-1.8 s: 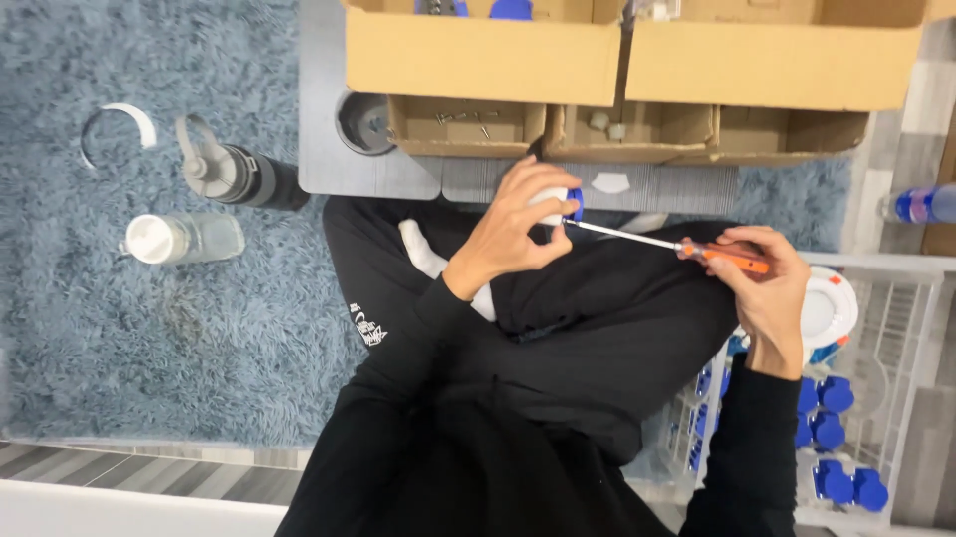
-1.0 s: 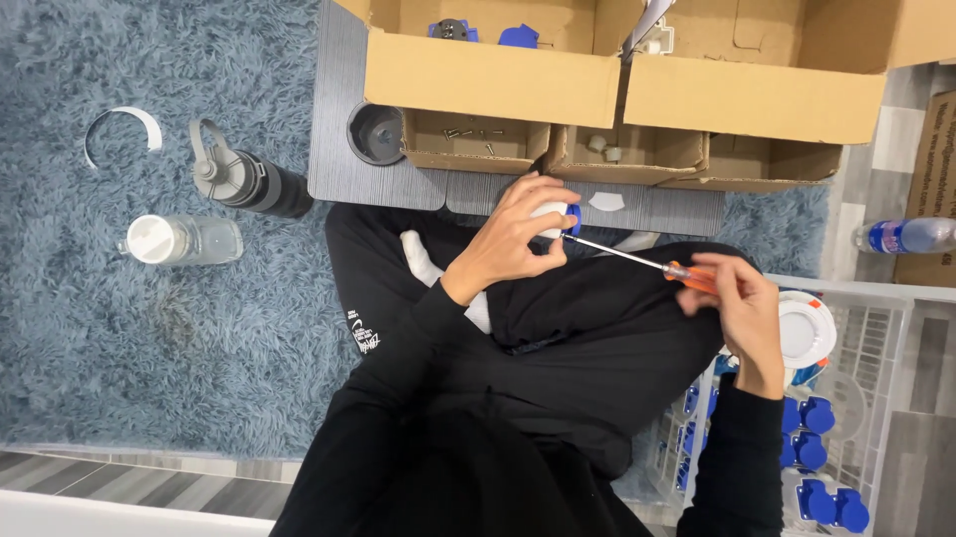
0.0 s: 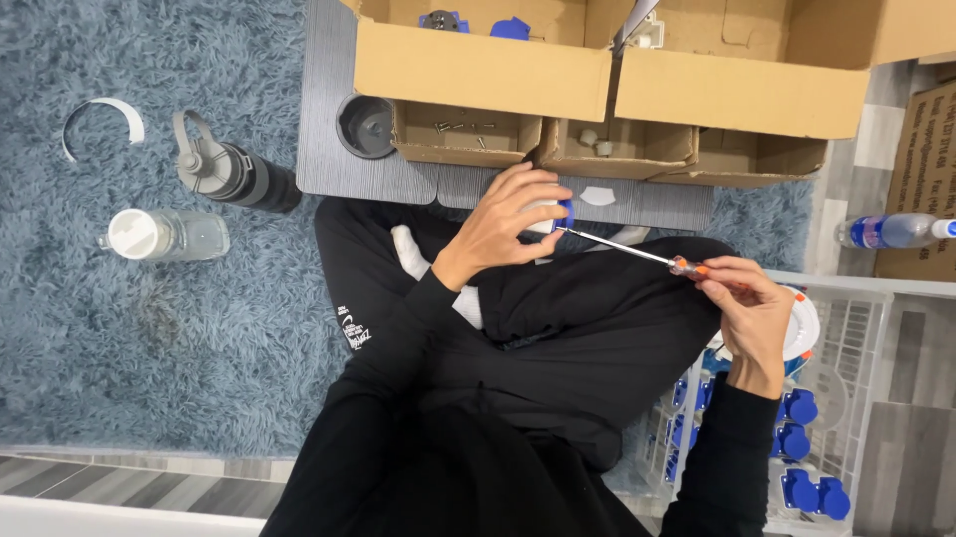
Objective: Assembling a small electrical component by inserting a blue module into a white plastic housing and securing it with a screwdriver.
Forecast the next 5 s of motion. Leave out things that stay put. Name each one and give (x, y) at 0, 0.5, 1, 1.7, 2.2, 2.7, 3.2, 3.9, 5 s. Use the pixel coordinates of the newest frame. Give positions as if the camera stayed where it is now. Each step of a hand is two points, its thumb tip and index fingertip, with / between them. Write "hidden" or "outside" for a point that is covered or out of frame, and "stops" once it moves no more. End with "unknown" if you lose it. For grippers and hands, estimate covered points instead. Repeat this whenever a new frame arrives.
orange-handled screwdriver: (672, 264) (676, 271) (583, 269) (546, 276) (544, 274) (545, 274) (555, 275) stops
blue socket module with flip lid: (565, 213) (558, 190) (555, 206) (556, 202) (544, 209) (545, 202) (538, 247) (553, 295) (507, 261)
white plastic housing: (541, 215) (535, 195) (545, 208) stops
left hand: (558, 229)/(565, 214) (555, 218)/(561, 209) (473, 119)/(465, 129) (534, 241)/(571, 204) (548, 238)/(563, 196) (551, 234)/(567, 191) (559, 278)/(561, 239) (569, 328)/(571, 293) (527, 289)/(505, 255)
right hand: (705, 287)/(714, 272) (711, 294)/(720, 282) (597, 278)/(601, 269) (550, 293)/(555, 282) (550, 293)/(555, 281) (552, 290)/(556, 279) (590, 271)/(587, 262) (576, 274)/(574, 268) (776, 230)/(780, 214)

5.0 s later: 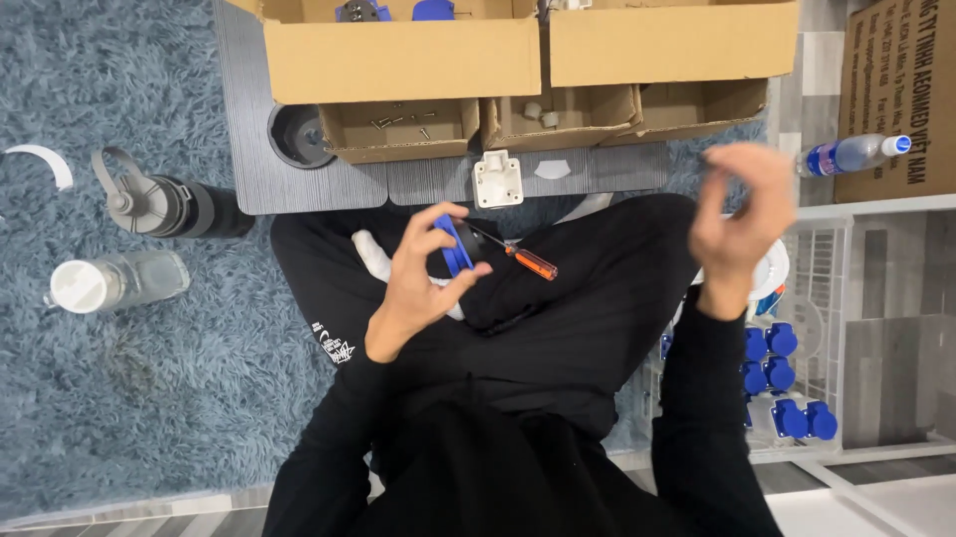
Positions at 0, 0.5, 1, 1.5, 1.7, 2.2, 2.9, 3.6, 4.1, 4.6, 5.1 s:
orange-handled screwdriver: (511, 251) (511, 251) (498, 249) (533, 282) (577, 293) (555, 295) (547, 302) stops
blue socket module with flip lid: (459, 246) (444, 240) (441, 253) (416, 248) (419, 253) (433, 264) (431, 263) (417, 258) (423, 258) (429, 262) (414, 256)
left hand: (485, 271)/(454, 241) (457, 258)/(430, 232) (413, 248)/(434, 225) (375, 233)/(413, 225) (387, 237)/(414, 232) (408, 245)/(432, 242) (420, 233)/(446, 243) (400, 236)/(423, 237) (410, 232)/(433, 238) (417, 233)/(446, 243) (400, 231)/(429, 233)
right hand: (713, 171)/(713, 154) (599, 207)/(602, 199) (509, 284)/(504, 254) (552, 296)/(540, 275) (591, 308)/(587, 280) (572, 304)/(571, 279) (557, 314)/(554, 289) (555, 312)/(560, 288) (557, 304)/(565, 285) (549, 313)/(551, 299) (551, 308)/(559, 295)

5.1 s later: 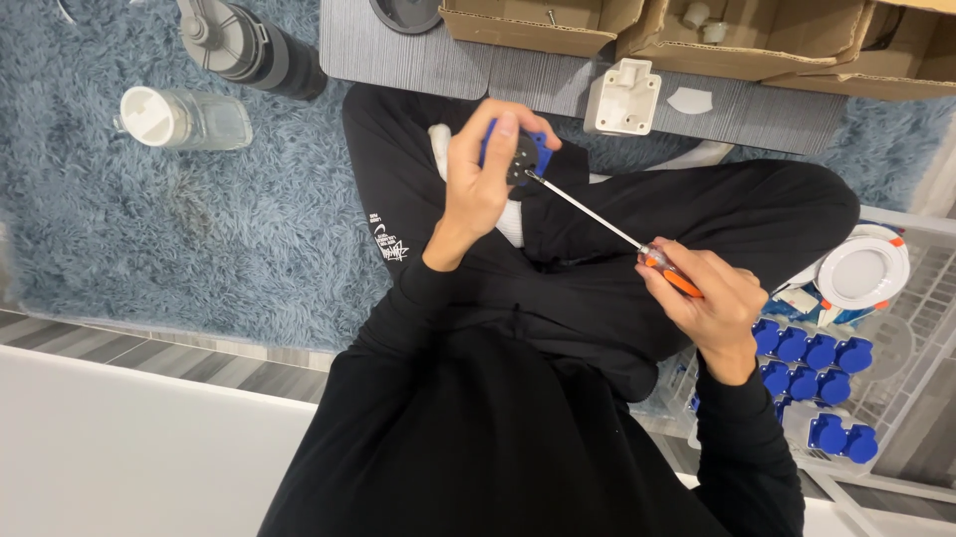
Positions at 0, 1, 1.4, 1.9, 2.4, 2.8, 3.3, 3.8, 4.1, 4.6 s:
orange-handled screwdriver: (639, 248) (622, 258) (602, 277) (588, 272) (621, 211) (564, 197) (589, 149) stops
blue socket module with flip lid: (518, 154) (543, 168) (537, 182) (534, 165) (518, 150) (536, 175) (573, 193) (576, 215) (587, 228) (593, 228)
left hand: (511, 118)/(541, 130) (530, 136)/(557, 141) (519, 152)/(562, 167) (531, 135)/(558, 146) (529, 176)/(532, 113) (533, 167)/(554, 156) (548, 168)/(593, 166) (559, 177)/(604, 185) (565, 184)/(613, 198) (582, 188)/(596, 228)
right hand: (647, 257)/(662, 244) (636, 282)/(631, 264) (629, 288)/(601, 296) (610, 277)/(581, 294) (623, 238)/(628, 212) (554, 246)/(559, 227) (550, 234)/(614, 164) (548, 231)/(595, 174) (559, 261)/(609, 185) (660, 227)/(624, 203)

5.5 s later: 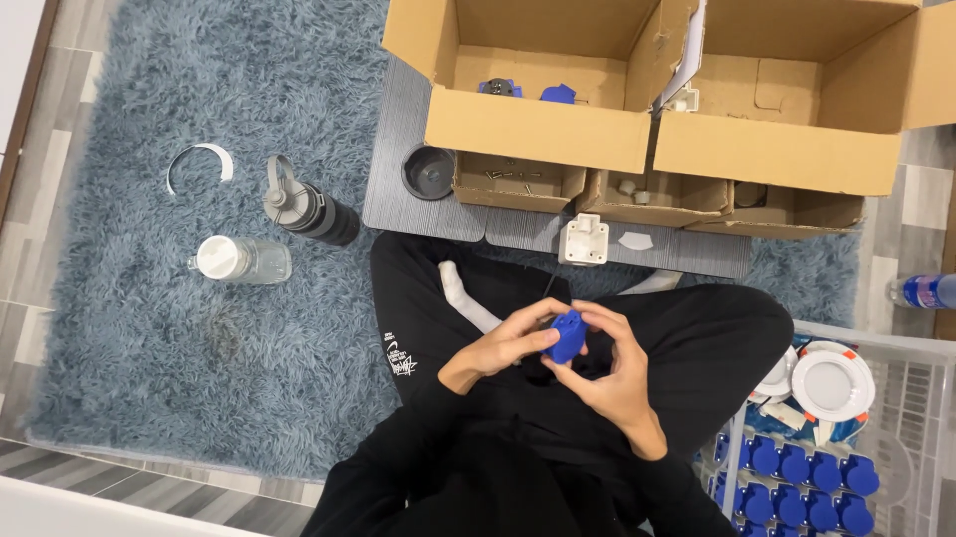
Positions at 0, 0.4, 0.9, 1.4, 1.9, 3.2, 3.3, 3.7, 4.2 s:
blue socket module with flip lid: (565, 337) (562, 331) (562, 325) (565, 322) (571, 321) (570, 315) (570, 319) (565, 316) (574, 315)
left hand: (558, 334)/(581, 319) (574, 362)/(579, 305) (564, 347)/(566, 301) (564, 351)/(565, 285) (568, 341)/(575, 300) (565, 328)/(570, 292) (568, 335)/(574, 300) (567, 339)/(567, 293) (569, 348)/(565, 285)
right hand: (544, 358)/(582, 314) (588, 336)/(587, 302) (579, 341)/(584, 315) (581, 337)/(584, 313) (610, 321)/(605, 293) (585, 336)/(595, 299) (599, 324)/(599, 294) (589, 330)/(589, 315) (598, 324)/(602, 306)

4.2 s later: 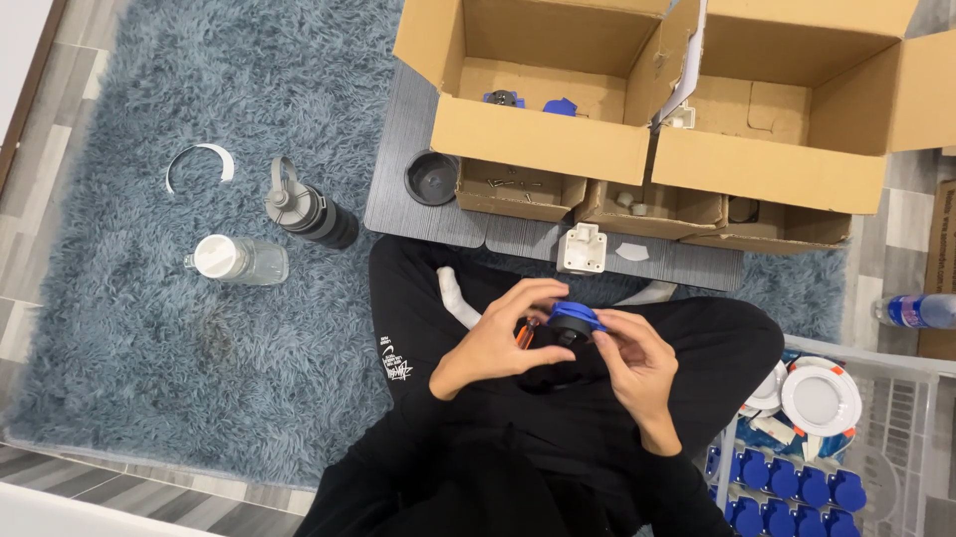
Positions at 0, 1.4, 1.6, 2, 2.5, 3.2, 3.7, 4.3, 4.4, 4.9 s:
blue socket module with flip lid: (574, 322) (582, 327) (581, 335) (580, 339) (576, 336) (526, 69) (510, 105) stops
white plastic housing: (583, 249) (583, 249) (583, 249) (583, 249) (583, 249) (587, 255) (584, 262) (553, 320) (549, 327) (545, 320)
left hand: (568, 354)/(566, 292) (582, 339)/(569, 318) (577, 329)/(585, 314) (559, 309)/(585, 321) (581, 329)/(589, 311) (534, 93)/(539, 41) (534, 99)/(528, 71) (534, 316)/(549, 284) (522, 313)/(549, 292) (558, 354)/(551, 285)
right hand: (596, 332)/(600, 314) (562, 345)/(598, 305) (557, 350)/(595, 305) (637, 340)/(602, 322) (555, 356)/(595, 309) (568, 278)/(576, 260) (568, 286)/(583, 276) (540, 350)/(560, 338) (536, 356)/(555, 341) (548, 347)/(583, 325)

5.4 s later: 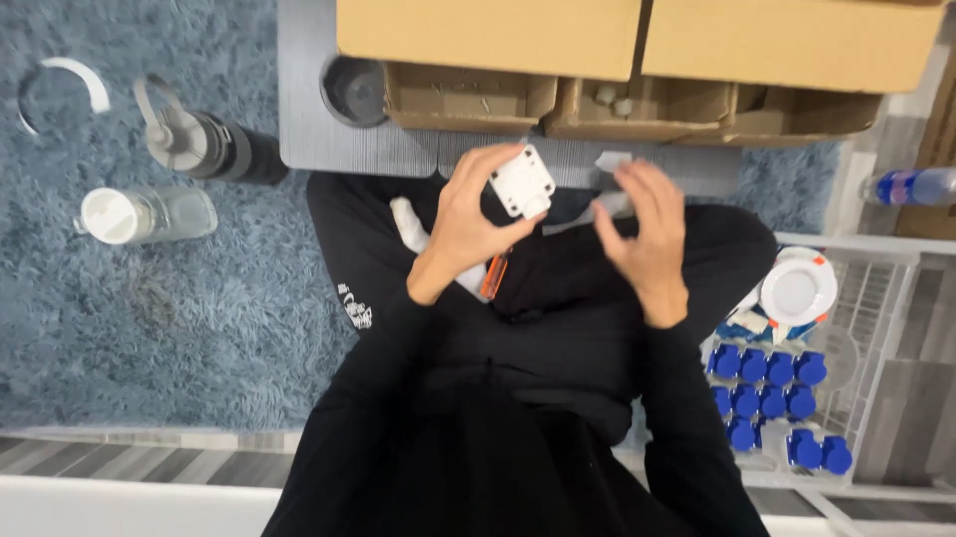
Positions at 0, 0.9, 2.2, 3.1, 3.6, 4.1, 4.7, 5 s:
white plastic housing: (521, 182) (537, 177) (536, 179) (537, 180) (540, 187) stops
small white wipe: (612, 161) (559, 183) hidden hidden (566, 171) (554, 161) stops
left hand: (544, 213)/(521, 149) (544, 216)/(534, 148) (546, 218)/(535, 154) stops
right hand: (598, 198)/(618, 171) (572, 193)/(573, 180) (538, 198)/(531, 183) (537, 199)/(529, 184) (580, 181)/(575, 163) (565, 175)/(557, 156) stops

